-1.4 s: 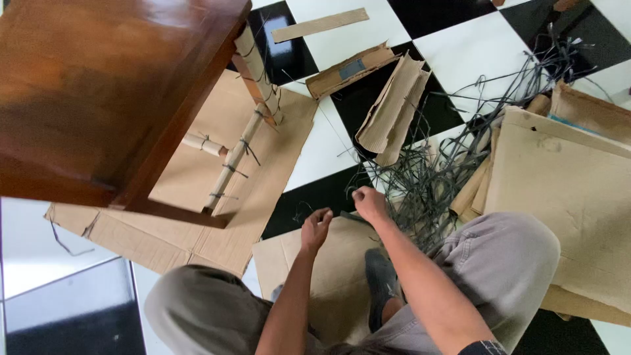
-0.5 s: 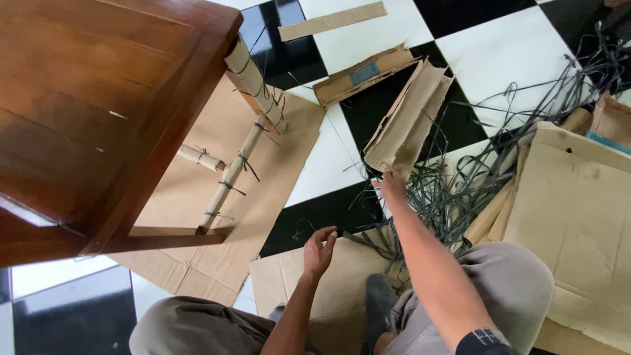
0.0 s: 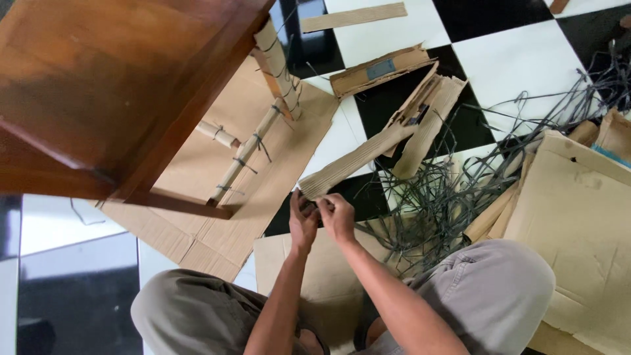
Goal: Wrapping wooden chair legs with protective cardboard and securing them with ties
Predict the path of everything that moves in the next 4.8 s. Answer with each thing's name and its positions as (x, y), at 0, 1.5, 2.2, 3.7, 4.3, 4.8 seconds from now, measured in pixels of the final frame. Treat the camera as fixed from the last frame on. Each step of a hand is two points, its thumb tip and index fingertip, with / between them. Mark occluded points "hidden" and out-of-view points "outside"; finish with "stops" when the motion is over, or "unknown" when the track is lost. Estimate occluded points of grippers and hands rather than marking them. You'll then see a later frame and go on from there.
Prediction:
corrugated cardboard strip: (355, 160) (106, 251) (123, 238) (110, 243) (118, 241) (121, 239)
black plastic tie: hidden (126, 221) (185, 232) (157, 221) (219, 224) (177, 212)
left hand: (321, 209)/(297, 187) (153, 236)/(105, 209) (158, 218)/(125, 207) (165, 221)/(118, 213) (165, 208)/(138, 203) (172, 201)/(136, 200)
right hand: (318, 200)/(319, 200) (115, 234)/(125, 229) (145, 208)/(162, 201) (139, 233)/(155, 218) (169, 200)/(187, 198) (162, 201)/(169, 195)

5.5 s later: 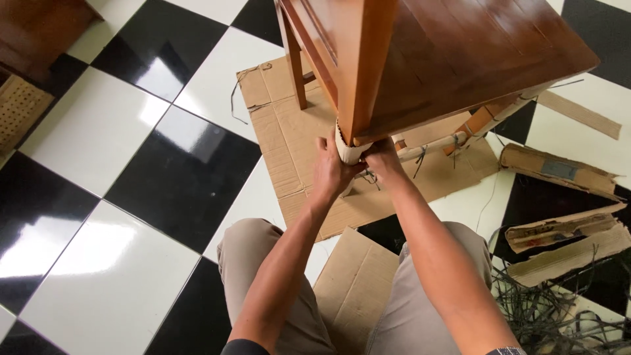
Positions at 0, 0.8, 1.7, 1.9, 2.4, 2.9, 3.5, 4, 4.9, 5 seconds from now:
black plastic tie: (369, 176) (371, 171) (335, 147) (338, 147) (342, 158) (342, 162) (347, 172) (349, 170) (345, 173) (346, 174)
left hand: (368, 167)/(335, 125) (372, 166)/(345, 137) (320, 144)/(323, 140) (320, 148)/(324, 146) (328, 155)/(333, 157) (340, 171)/(344, 171) (344, 171)/(348, 168) (344, 163)/(347, 162) (347, 172)/(348, 170) (345, 175)/(347, 170)
right hand: (358, 145)/(358, 133) (362, 155)/(366, 151) (365, 148)/(363, 147) (374, 150)/(377, 158) (355, 161)/(355, 165) (356, 157)/(353, 160) (359, 171)/(360, 172) (361, 173)/(359, 174) (346, 193)/(344, 195) (346, 193)/(344, 198)

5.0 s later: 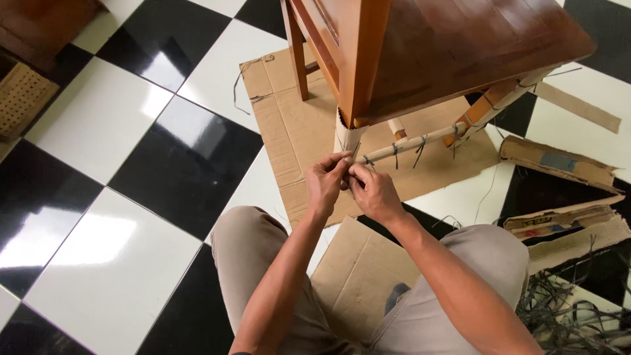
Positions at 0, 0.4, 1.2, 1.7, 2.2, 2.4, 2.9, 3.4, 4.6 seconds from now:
black plastic tie: (349, 159) (351, 155) (341, 147) stops
left hand: (348, 160)/(350, 155) (345, 164)/(350, 156) (336, 158)/(337, 151) (338, 147)/(337, 149) (334, 143)/(342, 145) (331, 141)/(339, 145) (340, 154)/(343, 145) (343, 158)/(339, 155) (331, 134)/(332, 137)
right hand: (349, 176)/(347, 182) (359, 147)/(355, 144) (346, 149)/(345, 146) (346, 152)/(342, 148) (344, 153)/(345, 153) (344, 151)/(347, 151) (347, 152)/(346, 151) (349, 153)/(348, 153) (358, 160)/(355, 158)

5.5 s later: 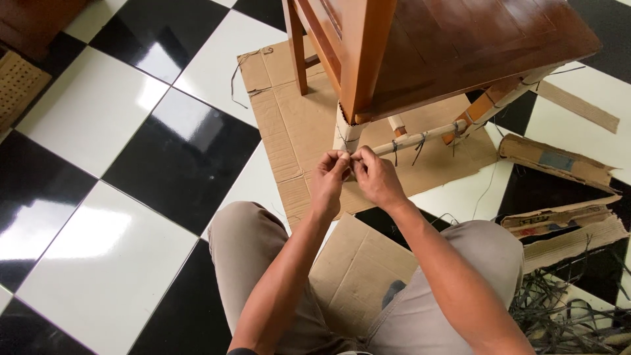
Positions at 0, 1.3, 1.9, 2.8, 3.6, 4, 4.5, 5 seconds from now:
left hand: (350, 154)/(349, 156) (347, 169)/(347, 160) (336, 151)/(336, 153) (341, 146)/(344, 150) (340, 149)/(343, 153) stops
right hand: (354, 164)/(351, 162) (346, 152)/(343, 148) stops

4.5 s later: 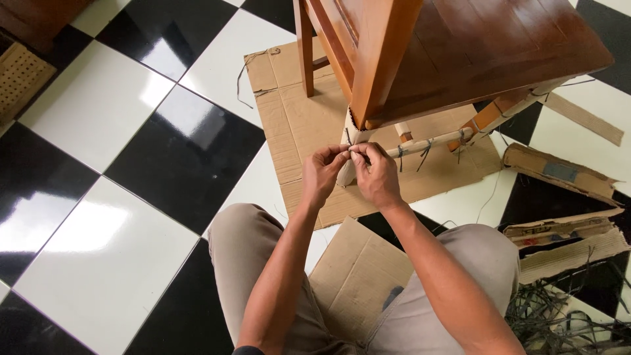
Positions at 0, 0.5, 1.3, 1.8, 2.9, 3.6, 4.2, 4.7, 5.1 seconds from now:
left hand: (347, 156)/(349, 149) (347, 155)/(347, 149) (342, 150)/(344, 147) (342, 147)/(343, 144) (363, 233)/(358, 229) (378, 252)/(376, 247) stops
right hand: (354, 153)/(351, 150) (353, 153)/(351, 151) (360, 159)/(362, 153) (356, 167)/(359, 167) (403, 225)/(404, 222) (440, 274)/(452, 264) (443, 259)/(455, 250) (422, 256)/(429, 245) (441, 265)/(453, 252)

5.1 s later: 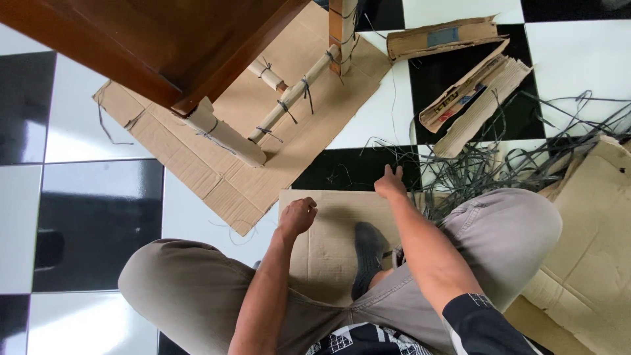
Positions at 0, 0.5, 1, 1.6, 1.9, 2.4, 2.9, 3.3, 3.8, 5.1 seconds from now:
black plastic tie: (389, 155) (386, 155) (379, 160) (307, 177) (299, 183) (294, 179) (253, 125) (227, 111) (218, 122) (219, 170)
left hand: (312, 212)/(314, 208) (313, 212)/(315, 207) (311, 209)/(314, 205) (305, 193)/(307, 194) (306, 193)/(305, 192) (301, 205)/(303, 201) (206, 160)/(206, 152) (197, 135)/(196, 120) (207, 135)/(207, 125) (223, 174)/(225, 172)
right hand: (385, 184)/(390, 166) (380, 187)/(383, 166) (368, 184)/(372, 173) (314, 215)/(308, 210) (321, 210)/(319, 210) (295, 174)/(298, 178) (263, 124)/(272, 124) (243, 111)/(248, 113) (228, 118)/(245, 128) (239, 173)/(237, 172)

